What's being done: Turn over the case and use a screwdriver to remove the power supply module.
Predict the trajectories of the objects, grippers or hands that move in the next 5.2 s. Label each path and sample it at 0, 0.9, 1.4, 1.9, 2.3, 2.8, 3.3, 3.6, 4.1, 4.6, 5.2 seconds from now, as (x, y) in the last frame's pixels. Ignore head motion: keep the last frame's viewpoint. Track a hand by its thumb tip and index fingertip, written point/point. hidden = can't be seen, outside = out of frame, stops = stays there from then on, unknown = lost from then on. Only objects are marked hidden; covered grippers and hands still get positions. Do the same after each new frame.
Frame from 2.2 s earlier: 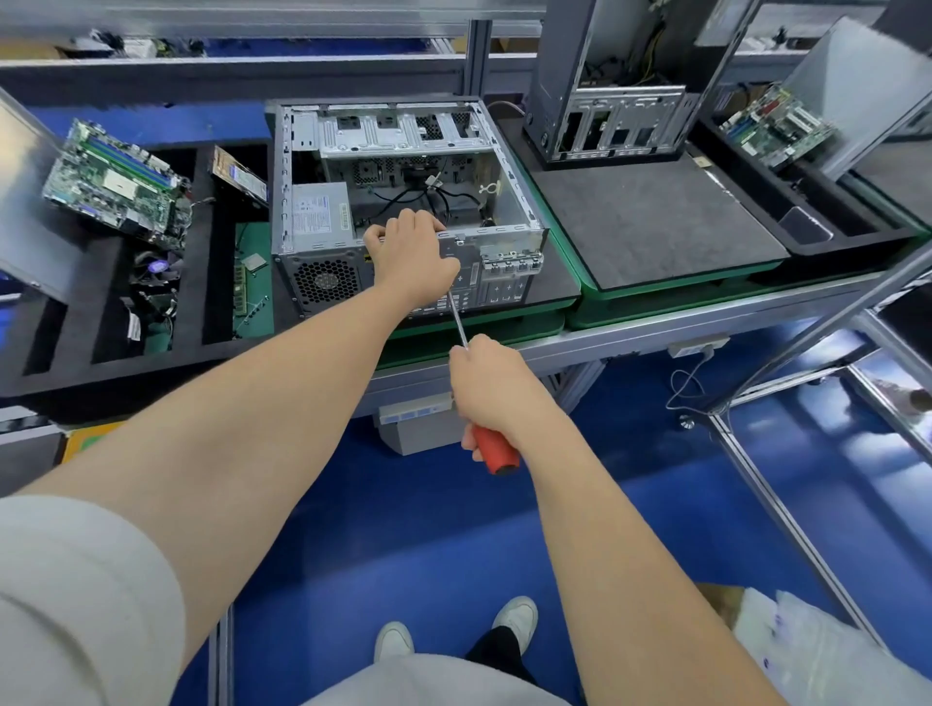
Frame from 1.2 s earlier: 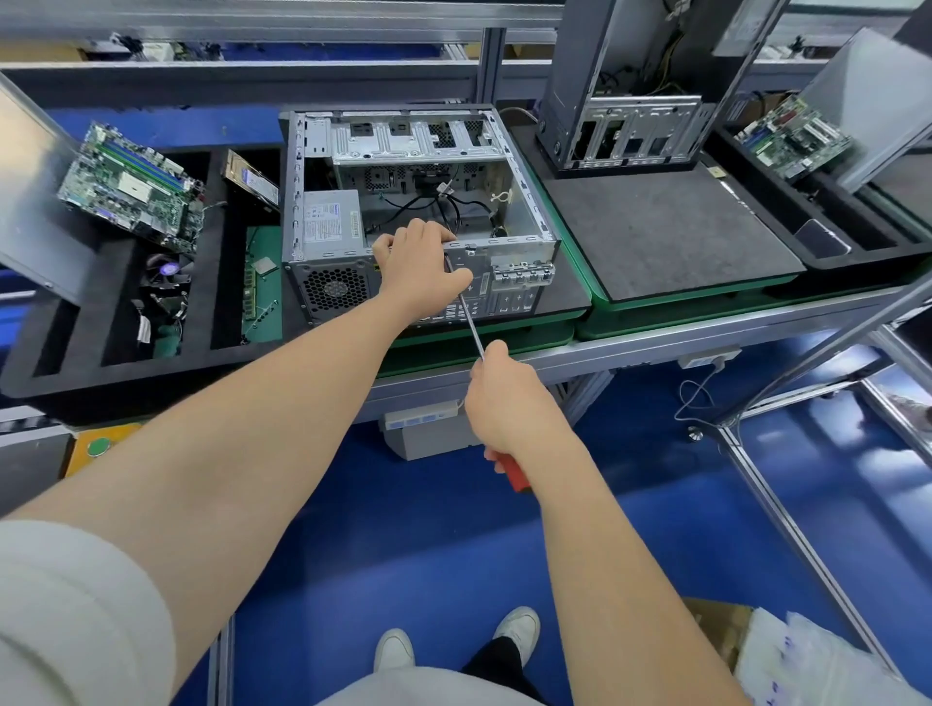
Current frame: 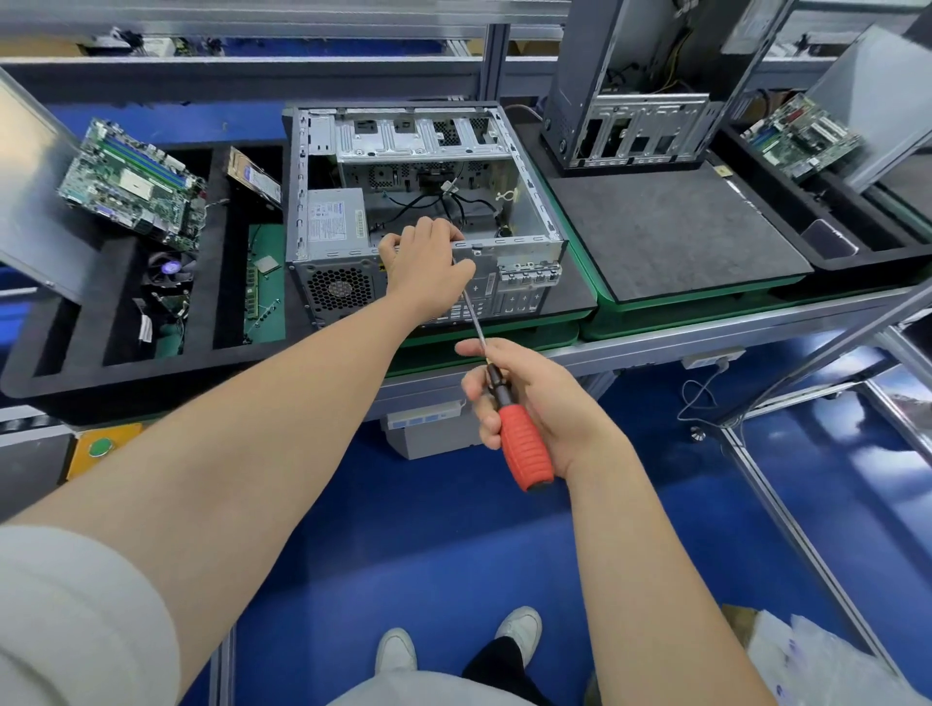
red-handled screwdriver: (505, 406) (488, 419) (494, 414) (505, 409) (496, 410) (486, 415) (490, 414) (481, 420) (484, 419) (487, 418) (480, 416)
left hand: (459, 258)/(455, 240) (459, 269)/(456, 227) (462, 267)/(445, 215) stops
right hand: (484, 349)/(460, 354) (462, 372)/(461, 384) (475, 365)/(465, 369) (479, 348)/(468, 365) (468, 352)/(463, 358) (465, 357)/(452, 365) (466, 363)/(450, 360) (470, 388)/(467, 363) unknown

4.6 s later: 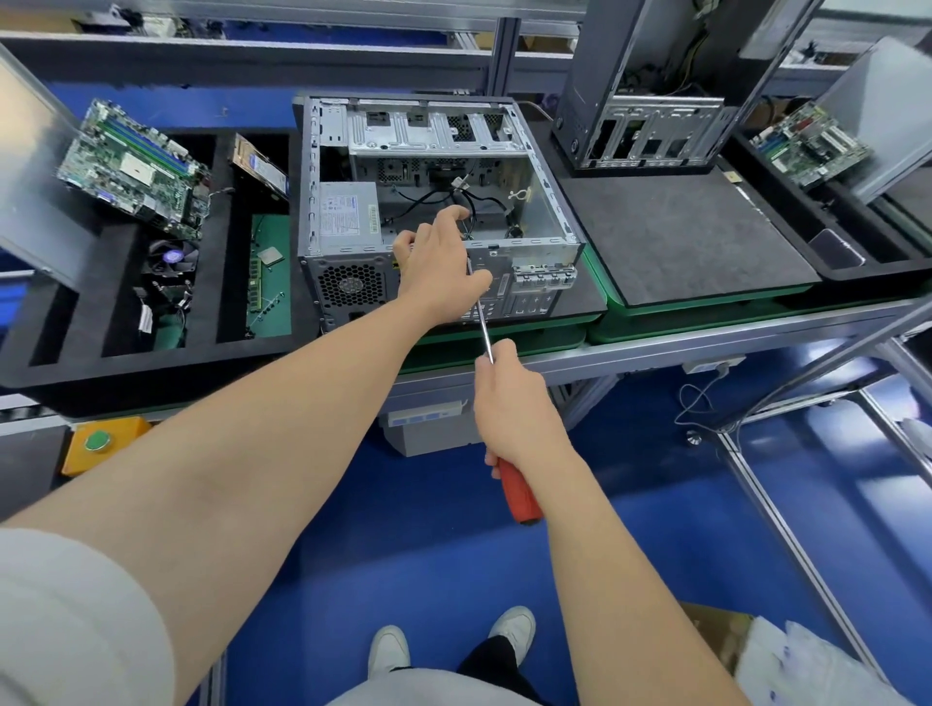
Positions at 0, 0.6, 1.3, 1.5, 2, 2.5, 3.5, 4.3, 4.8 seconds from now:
red-handled screwdriver: (502, 424) (496, 421) (501, 421) (502, 421) (511, 426) (530, 412) (512, 426) (494, 430) (341, 402)
left hand: (478, 272)/(463, 215) (477, 266)/(462, 216) (477, 263)/(462, 214) (477, 267)/(463, 217) (477, 266)/(461, 218) (465, 255)/(459, 223) (472, 259)/(488, 263) (467, 259)/(480, 258) (258, 238)/(272, 236)
right hand: (484, 359)/(492, 377) (479, 355)/(455, 359) unknown

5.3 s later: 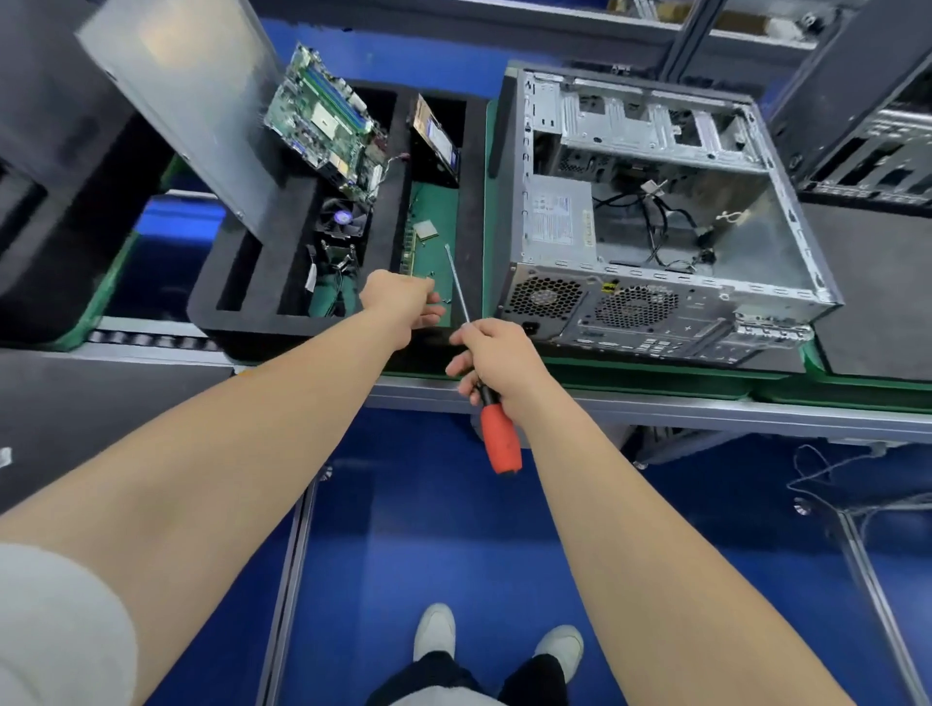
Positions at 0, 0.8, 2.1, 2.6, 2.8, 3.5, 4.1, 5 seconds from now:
red-handled screwdriver: (488, 392) (604, 415) (643, 494) (645, 491) (650, 491) (680, 509) (642, 489) (633, 485)
left hand: (429, 287)/(429, 294) (644, 235)/(638, 234) (610, 302)/(637, 250) (653, 299)/(643, 244) (627, 300)/(605, 274) (617, 306)/(647, 312) (622, 303)/(645, 296) (623, 308)/(646, 306)
right hand: (467, 332)/(452, 345) (617, 333)/(586, 347) (635, 403)/(606, 423) (644, 397)/(626, 425) (643, 398)/(619, 421) (648, 397)/(642, 412) (639, 413)/(633, 404) (625, 442)/(632, 398)

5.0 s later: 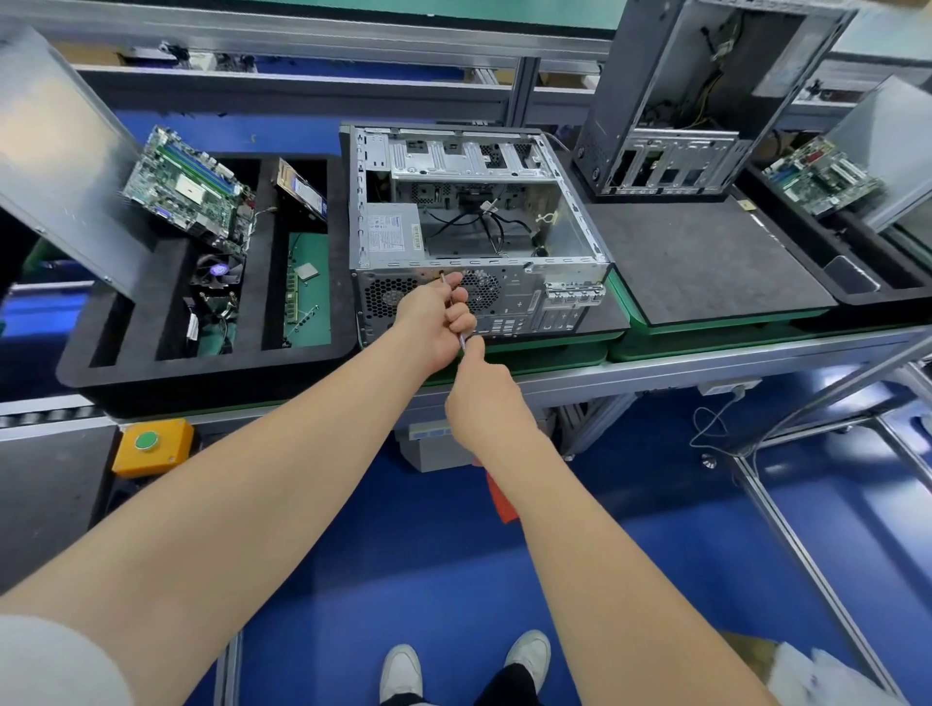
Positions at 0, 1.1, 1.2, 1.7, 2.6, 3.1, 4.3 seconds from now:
red-handled screwdriver: (485, 429) (479, 426) (494, 413) (484, 427) (475, 425) (474, 423) hidden
right hand: (470, 395)/(471, 360) (447, 364)/(446, 371) (470, 346)/(449, 359) (462, 397)/(458, 389) (442, 373)/(440, 375) (443, 368)/(442, 379) unknown

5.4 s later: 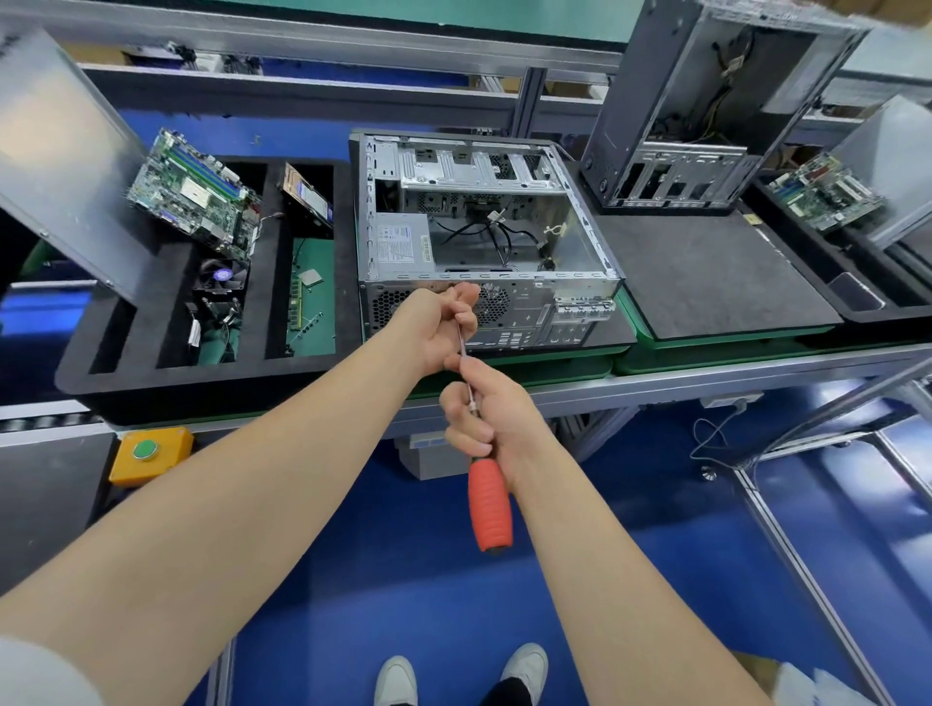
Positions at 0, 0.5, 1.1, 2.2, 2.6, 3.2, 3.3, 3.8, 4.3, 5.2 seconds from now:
red-handled screwdriver: (479, 441) (484, 450) (478, 450) (478, 473) (503, 473) (542, 463) stops
left hand: (458, 308)/(470, 294) (457, 300)/(469, 294) (454, 293)/(472, 294) (438, 315)/(453, 311) (473, 330)/(481, 330) (503, 347)/(505, 340) (503, 346)/(505, 339) (503, 342)/(505, 337) (504, 340)/(507, 337) (505, 339)/(519, 339)
right hand: (458, 370)/(440, 380) (463, 369)/(456, 387) (460, 376)/(444, 378) (454, 409)/(447, 413) (487, 408)/(463, 417) (527, 410)/(501, 417) (527, 410)/(502, 415) (528, 411)/(503, 410) (527, 410)/(505, 410) (525, 405)/(516, 413)

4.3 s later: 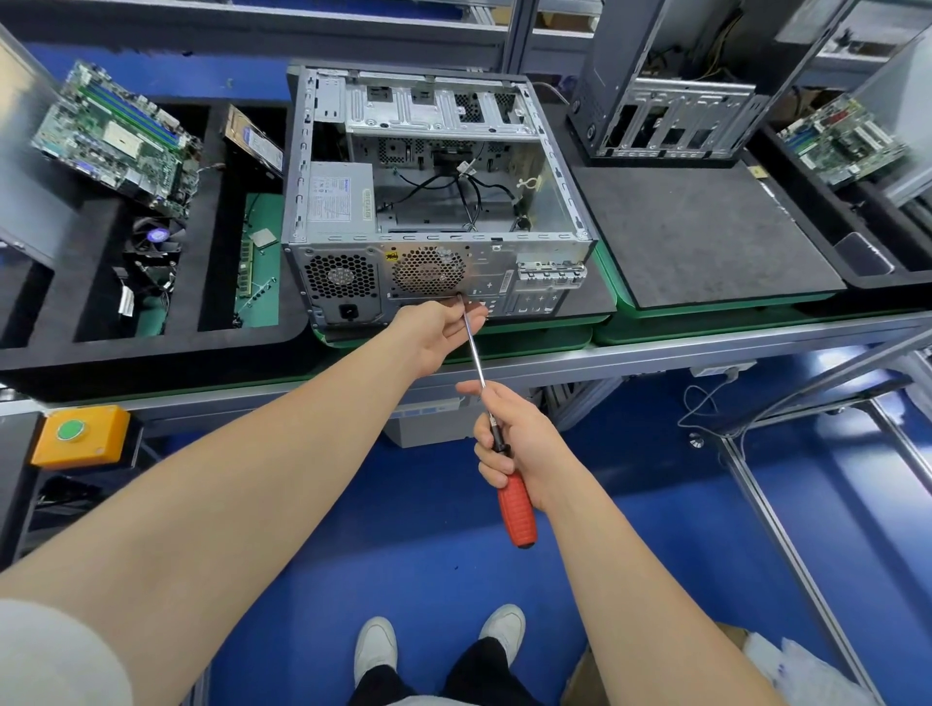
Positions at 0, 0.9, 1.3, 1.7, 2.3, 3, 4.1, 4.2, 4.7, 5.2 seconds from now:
right hand: (481, 390)/(457, 390) (478, 384)/(466, 394) (482, 397)/(485, 402) unknown

